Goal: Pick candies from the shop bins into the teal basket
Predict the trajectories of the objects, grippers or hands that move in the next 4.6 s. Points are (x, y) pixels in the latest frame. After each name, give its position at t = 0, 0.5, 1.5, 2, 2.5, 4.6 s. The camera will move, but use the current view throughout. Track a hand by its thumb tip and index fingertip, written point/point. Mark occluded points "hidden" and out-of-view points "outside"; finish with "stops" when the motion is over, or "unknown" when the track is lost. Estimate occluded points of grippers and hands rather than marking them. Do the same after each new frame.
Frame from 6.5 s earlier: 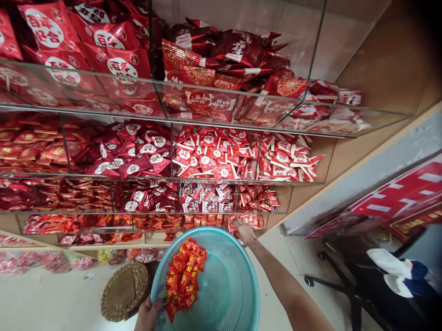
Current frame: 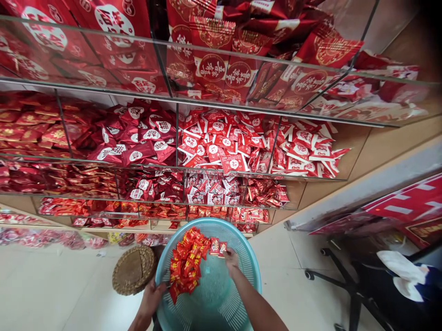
red and white candy packet: hidden hidden hidden (249, 228) (217, 244) (214, 242)
right hand: (222, 247)/(223, 252) (238, 235)/(237, 234) (251, 207)/(251, 212) (252, 234)/(254, 237) (218, 245)/(222, 250) (245, 238)/(244, 241)

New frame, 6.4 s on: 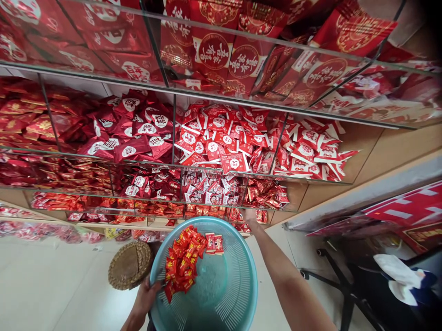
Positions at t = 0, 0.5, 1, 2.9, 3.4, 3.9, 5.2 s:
red and white candy packet: hidden hidden (233, 238) (210, 239) (210, 239) (210, 239) hidden
red and white candy packet: hidden hidden hidden hidden (221, 243) (219, 245) (210, 241)

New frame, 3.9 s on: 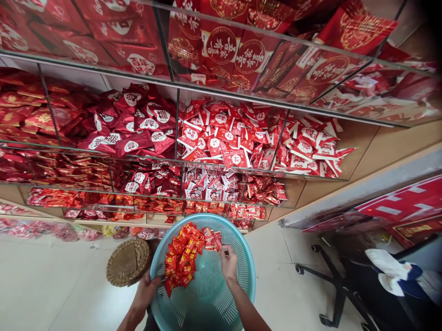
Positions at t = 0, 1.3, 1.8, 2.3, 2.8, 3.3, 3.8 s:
red and white candy packet: (218, 241) (209, 237) (209, 233) (213, 235) (213, 235) (217, 239) (217, 239)
right hand: (221, 245)/(220, 251) (209, 242)/(209, 236) (211, 234)/(209, 237) (212, 246)/(205, 243) (210, 247)/(205, 243) (251, 209)/(258, 207) (245, 209)/(252, 207)

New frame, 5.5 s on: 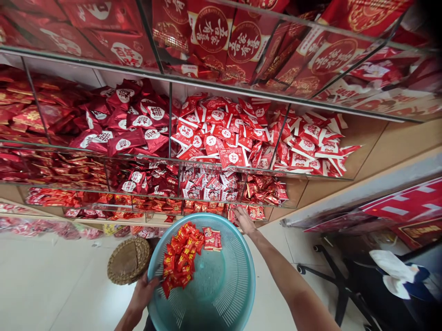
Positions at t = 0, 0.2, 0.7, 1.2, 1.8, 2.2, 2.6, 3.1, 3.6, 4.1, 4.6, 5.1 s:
small bunch of red and white candy packets: hidden hidden hidden (233, 220) (222, 237) (216, 235) (213, 235) (215, 237) (219, 237) (212, 236) (208, 235) (206, 226)
right hand: (235, 219)/(229, 209) (235, 218)/(230, 210) (241, 205)/(245, 208) (234, 213)/(238, 216) (217, 229)/(220, 231) (214, 228)/(216, 229) (216, 227)/(217, 229) (219, 232)/(222, 233) (223, 238)/(223, 243) (211, 238)/(211, 247) (211, 236)/(207, 236) (212, 226)/(210, 232)

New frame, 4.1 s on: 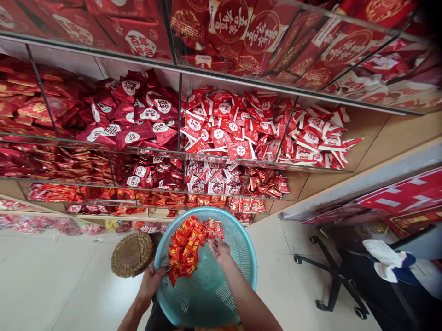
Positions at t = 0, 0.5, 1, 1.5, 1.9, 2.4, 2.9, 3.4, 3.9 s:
small bunch of red and white candy packets: (215, 229) (211, 228) (209, 219) (212, 226) (214, 230) (213, 228) (214, 228) hidden hidden
right hand: (214, 230)/(215, 239) (214, 229)/(210, 229) (215, 219)/(214, 225) (217, 232)/(212, 233) (223, 232)/(219, 234) (217, 234)/(212, 233) (219, 237)/(215, 238) (207, 233)/(205, 227) (209, 230)/(206, 223)

